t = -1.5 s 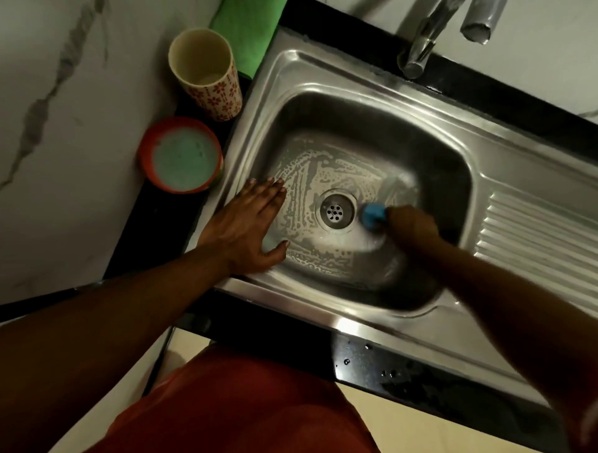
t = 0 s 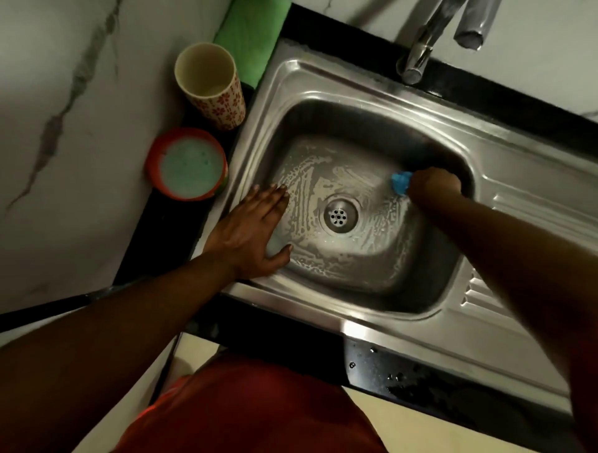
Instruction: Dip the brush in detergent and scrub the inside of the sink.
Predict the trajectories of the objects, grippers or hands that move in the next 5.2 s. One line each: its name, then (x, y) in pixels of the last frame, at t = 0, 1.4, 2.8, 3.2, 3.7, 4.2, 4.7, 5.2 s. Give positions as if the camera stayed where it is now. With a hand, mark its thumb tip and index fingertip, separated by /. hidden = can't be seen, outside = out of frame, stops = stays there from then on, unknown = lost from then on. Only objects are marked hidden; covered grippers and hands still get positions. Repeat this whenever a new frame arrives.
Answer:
blue scrub brush: (403, 183) (237, 171) (355, 219) (352, 190) (342, 176) (340, 170) (392, 204) (375, 199)
left hand: (289, 244)/(283, 192) (211, 256)/(171, 202) (280, 239)/(265, 186) (284, 243)/(264, 184) (281, 247)/(265, 184) stops
right hand: (417, 186)/(425, 183) (233, 185)/(254, 146) (348, 223)/(362, 218) (351, 195)/(363, 183) (343, 183)/(350, 166) (339, 178)/(348, 163) (389, 211)/(397, 193) (376, 207)/(382, 190)

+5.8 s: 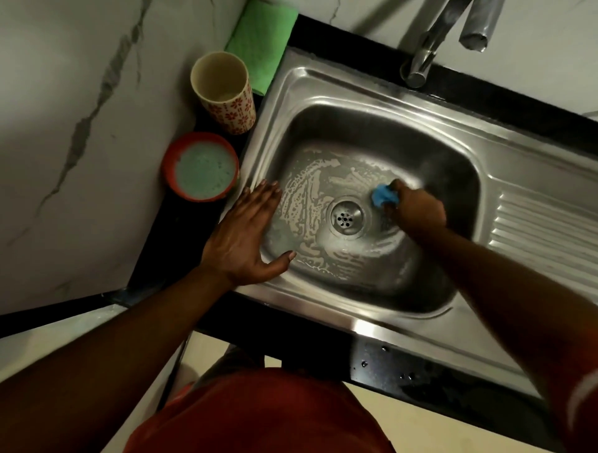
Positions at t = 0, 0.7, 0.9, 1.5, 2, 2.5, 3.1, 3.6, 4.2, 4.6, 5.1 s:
blue scrub brush: (384, 196) (323, 226) (369, 241) (344, 213) (346, 216) (339, 214) (352, 213) (333, 225) (349, 210) (340, 218) (354, 213)
right hand: (383, 207)/(391, 190) (324, 237)/(328, 221) (370, 250)/(375, 233) (340, 217)/(350, 207) (343, 223)/(352, 212) (340, 220)/(343, 213) (349, 219)/(356, 218) (334, 216)/(334, 212) (346, 215)/(346, 215) (341, 208)/(345, 206) (351, 217)/(358, 219)

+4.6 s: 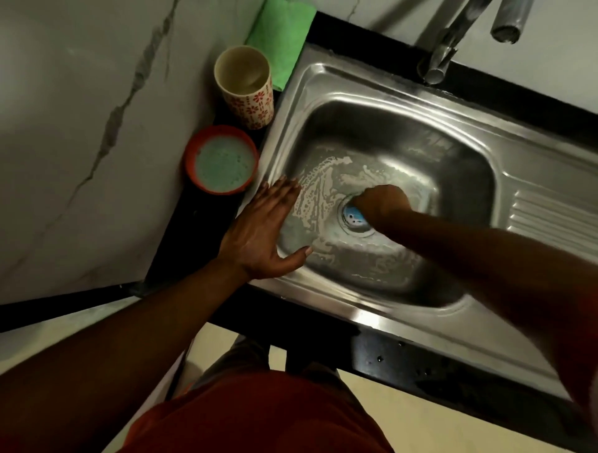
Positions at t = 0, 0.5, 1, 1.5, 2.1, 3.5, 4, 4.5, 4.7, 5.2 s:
blue scrub brush: (353, 215) (367, 210) (367, 215) (219, 152) (235, 144) (309, 173) (299, 201) (295, 214) (321, 148) (300, 192)
left hand: (308, 244)/(294, 183) (309, 244)/(294, 183) (305, 245)/(299, 192) (247, 243)/(215, 191) (251, 246)/(219, 193) (271, 262)/(266, 211) stops
right hand: (354, 205)/(358, 203) (365, 214)/(370, 217) (364, 222)/(371, 218) (228, 163)/(223, 124) (241, 154)/(250, 120) (306, 175)/(306, 181) (296, 201)/(299, 208) (292, 220)/(302, 223) (315, 154)/(321, 162) (297, 194)/(307, 201)

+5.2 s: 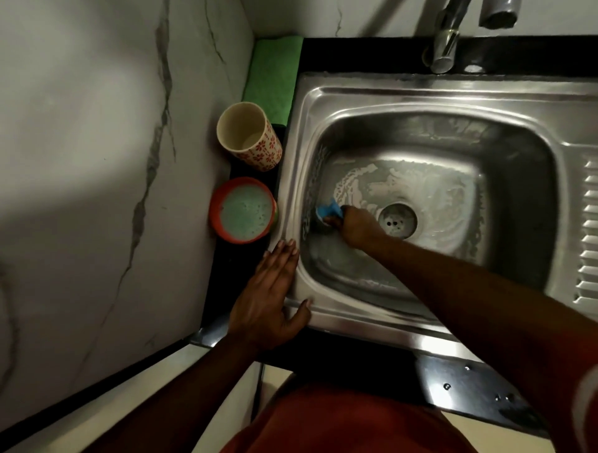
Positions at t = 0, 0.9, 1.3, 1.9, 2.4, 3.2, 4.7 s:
blue scrub brush: (328, 213) (324, 248) (322, 245) (328, 184) (339, 155) (343, 172) (331, 218)
right hand: (325, 216)/(338, 220) (317, 252)/(337, 261) (315, 248)/(337, 263) (320, 193)/(326, 202) (329, 160)/(337, 171) (335, 170)/(334, 181) (326, 225)/(336, 227)

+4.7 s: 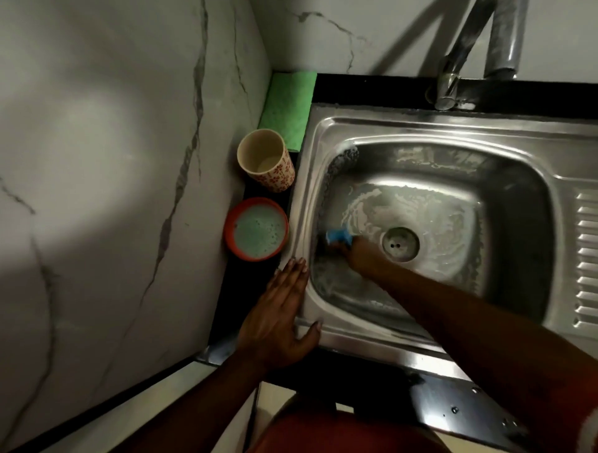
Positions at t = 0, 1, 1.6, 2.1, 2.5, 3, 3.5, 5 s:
blue scrub brush: (337, 238) (333, 271) (319, 235) (313, 243) (319, 278) (315, 279) (331, 262) (333, 271)
right hand: (332, 245)/(341, 247) (331, 278)/(340, 289) (319, 245)/(335, 237) (322, 254)/(333, 239) (326, 286)/(334, 264) (317, 289)/(331, 278) (327, 270)/(345, 271) (328, 280)/(341, 279)

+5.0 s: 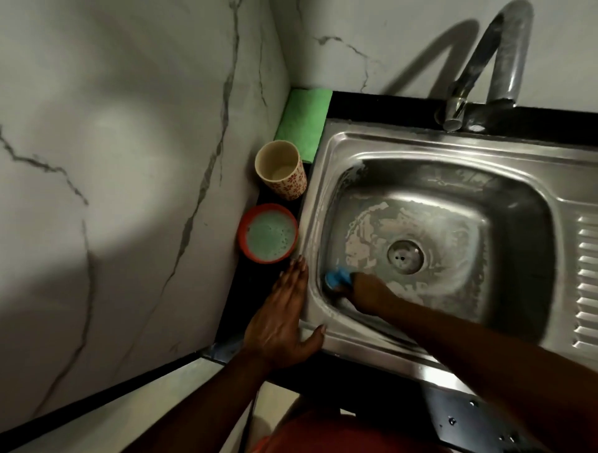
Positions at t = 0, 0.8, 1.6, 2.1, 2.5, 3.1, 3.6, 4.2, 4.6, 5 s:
blue scrub brush: (338, 279) (272, 230) (307, 235) (524, 326) (356, 296) (353, 291) (408, 310) (352, 293) (399, 307) (413, 309)
left hand: (324, 322)/(303, 265) (296, 310)/(267, 262) (306, 326)/(289, 275) (332, 315)/(311, 264) (337, 317)/(313, 262) (334, 313)/(311, 262) stops
right hand: (332, 287)/(345, 287) (276, 244)/(275, 205) (303, 241)/(310, 230) (531, 336)/(511, 306) (360, 303)/(365, 299) (356, 298)/(357, 296) (406, 313)/(412, 313) (354, 295)/(362, 298) (397, 307)/(404, 306) (410, 313)/(416, 313)

